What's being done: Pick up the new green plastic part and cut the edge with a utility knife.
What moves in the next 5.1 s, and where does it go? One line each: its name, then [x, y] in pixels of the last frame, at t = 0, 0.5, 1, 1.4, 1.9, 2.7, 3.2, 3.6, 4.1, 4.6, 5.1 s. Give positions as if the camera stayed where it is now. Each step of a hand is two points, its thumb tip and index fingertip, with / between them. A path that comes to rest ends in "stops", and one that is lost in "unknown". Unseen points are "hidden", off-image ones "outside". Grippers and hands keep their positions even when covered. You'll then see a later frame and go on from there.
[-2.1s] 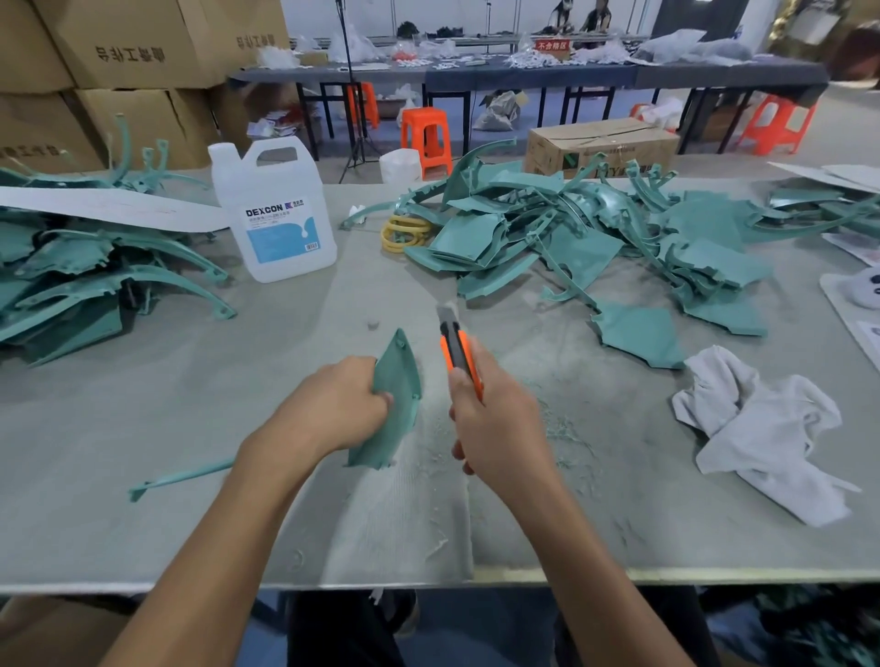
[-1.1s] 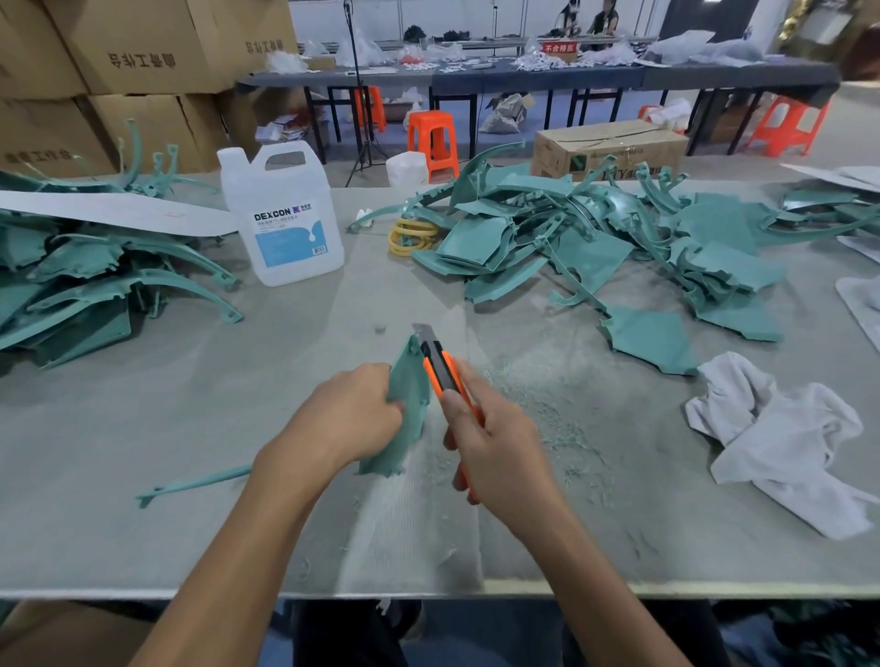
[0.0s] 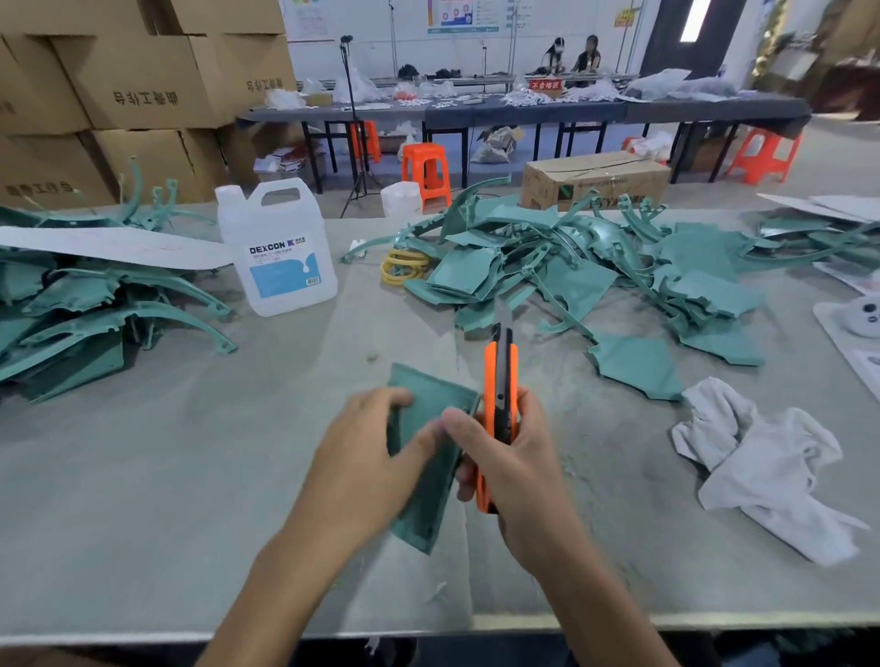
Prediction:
green plastic part with curved arm: [428, 437] [424, 460] [398, 444] [401, 473] [414, 458] [398, 471] [407, 459] [409, 457] [402, 455] [408, 466] [410, 459]
orange utility knife: [500, 406] [472, 444] [480, 439] [466, 463] [511, 387] [450, 470] [537, 402] [529, 391] [542, 397] [464, 423] [550, 383]
left hand: [446, 418]/[412, 385] [445, 481]/[439, 427] [400, 451]/[409, 402] [399, 484]/[401, 430] [403, 493]/[393, 441] [397, 483]/[401, 443] [405, 477]/[393, 436] [402, 482]/[393, 437] [400, 473]/[397, 437] [403, 486]/[406, 442] [407, 484]/[395, 439]
right hand: [446, 415]/[475, 414] [459, 433]/[450, 448] [477, 451]/[475, 452] [473, 473]/[483, 468] [501, 389]/[517, 402] [457, 485]/[454, 490] [532, 400]/[546, 417] [523, 391]/[534, 412] [545, 394]/[563, 410] [464, 429]/[480, 435] [549, 380]/[577, 396]

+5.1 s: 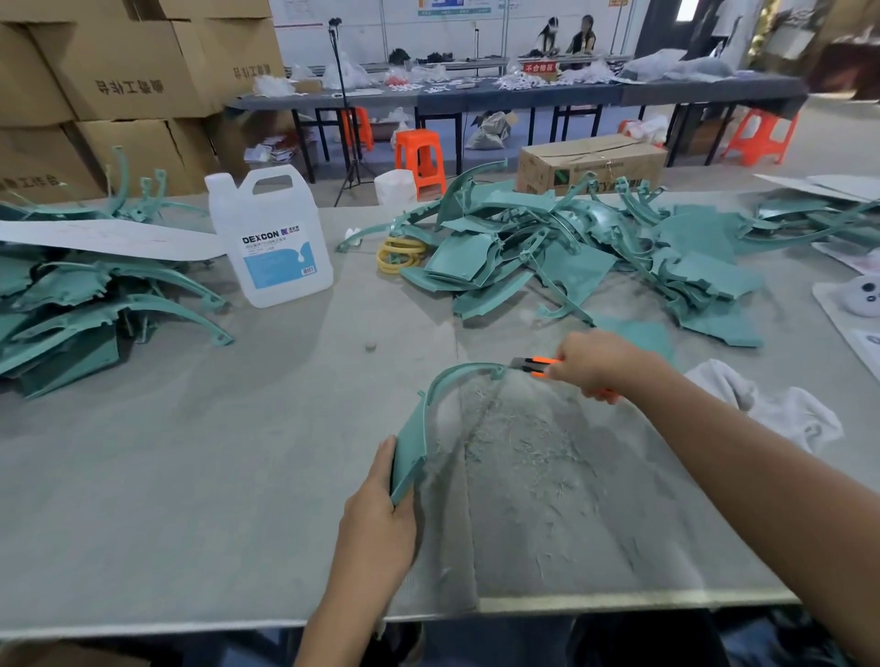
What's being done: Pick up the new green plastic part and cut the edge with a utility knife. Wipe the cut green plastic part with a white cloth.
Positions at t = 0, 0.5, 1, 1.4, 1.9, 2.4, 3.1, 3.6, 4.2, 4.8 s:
green plastic part with curved arm: [411, 447] [380, 425] [375, 424] [384, 430] [365, 426] [376, 433] [365, 426] [396, 432] [362, 448] [354, 441]
orange utility knife: [550, 369] [441, 401] [516, 344] [495, 355] [458, 378] [411, 400] [583, 434] stops
white cloth: [770, 410] [770, 410] [770, 410] [770, 410] [770, 410] [770, 410] [770, 410] [703, 349] [570, 284] [547, 303]
left hand: [409, 472]/[396, 428] [381, 456]/[392, 471] [377, 461]/[389, 482] [384, 460]/[389, 482] [372, 461]/[383, 481] [379, 463]/[385, 487] [370, 461]/[380, 480] [415, 458]/[424, 453] [374, 499]/[385, 462] [356, 498]/[370, 467]
right hand: [549, 366]/[577, 381] [437, 404]/[448, 418] [510, 343]/[522, 362] [493, 362]/[503, 365] [462, 384]/[473, 396] [405, 409]/[422, 421] [634, 393]/[649, 377] [679, 354]/[703, 367] [591, 242]/[592, 266] [569, 258]/[566, 294]

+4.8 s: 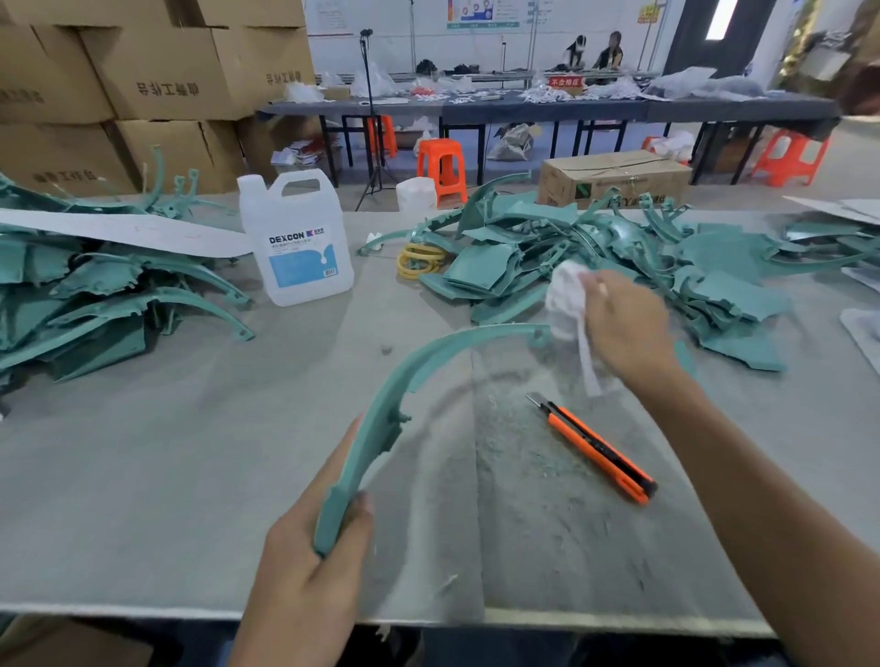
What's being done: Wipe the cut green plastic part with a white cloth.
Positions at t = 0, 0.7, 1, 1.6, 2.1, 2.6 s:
green plastic part with curved arm: [371, 440] [439, 474] [498, 487] [400, 378] [356, 412] [453, 431]
white cloth: [572, 314] [505, 340] [531, 335] [414, 445] [413, 490] [516, 513]
left hand: [370, 497]/[387, 466] [436, 492]/[453, 402] [426, 553]/[497, 447] [338, 399]/[433, 410] [284, 416]/[373, 406] [421, 411]/[403, 364]
right hand: [591, 271]/[586, 307] [501, 250]/[491, 326] [506, 233]/[541, 286] [385, 452]/[375, 456] [404, 468]/[410, 478] [473, 405]/[462, 410]

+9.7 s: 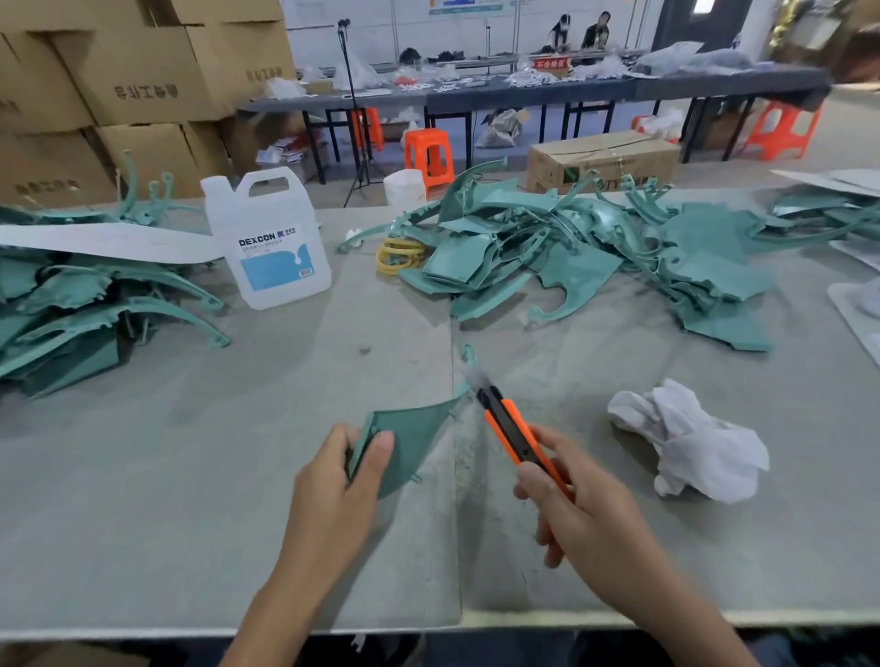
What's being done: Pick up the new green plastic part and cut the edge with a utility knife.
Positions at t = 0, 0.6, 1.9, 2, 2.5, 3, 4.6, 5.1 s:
orange utility knife: [523, 443] [453, 478] [433, 349] [432, 347] [393, 424] [372, 417] [442, 358] [483, 372]
green plastic part with curved arm: [401, 440] [380, 448] [339, 455] [340, 455] [335, 465] [334, 465] [335, 463] [296, 464]
left hand: [387, 431]/[368, 466] [399, 448]/[387, 496] [337, 462]/[349, 455] [336, 462]/[348, 454] [336, 460]/[349, 457] [334, 458]/[347, 451] [336, 462]/[339, 457] [324, 454]/[262, 411]
right hand: [522, 474]/[513, 431] [458, 517]/[437, 443] [432, 348]/[415, 334] [431, 348]/[416, 334] [396, 438]/[385, 405] [381, 425]/[369, 398] [445, 360]/[448, 375] [482, 377]/[484, 393]

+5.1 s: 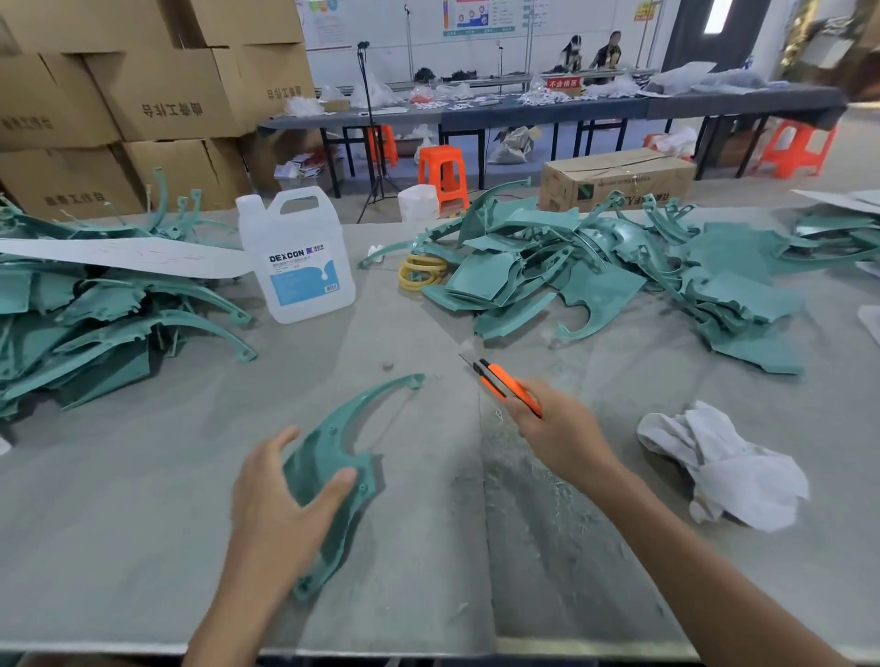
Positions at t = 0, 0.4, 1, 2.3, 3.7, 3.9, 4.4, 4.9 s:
orange utility knife: [512, 391] [567, 404] [545, 415] [561, 435] [532, 474] [527, 459] [501, 460] [537, 436]
green plastic part with curved arm: [330, 481] [353, 501] [302, 536] [266, 511] [256, 513] [276, 511] [257, 531] [303, 496]
left hand: [357, 471]/[296, 427] [404, 496]/[393, 431] [222, 411]/[254, 411] [441, 466]/[430, 485] [444, 459]/[432, 478] [436, 447]/[423, 472] [427, 430]/[423, 454] [472, 470]/[465, 482]
right hand: [512, 396]/[514, 413] [546, 421]/[558, 432] [504, 426]/[521, 416] [528, 443]/[533, 438] [530, 483]/[525, 487] [525, 471]/[519, 466] [506, 482]/[506, 475] [506, 429]/[511, 450]

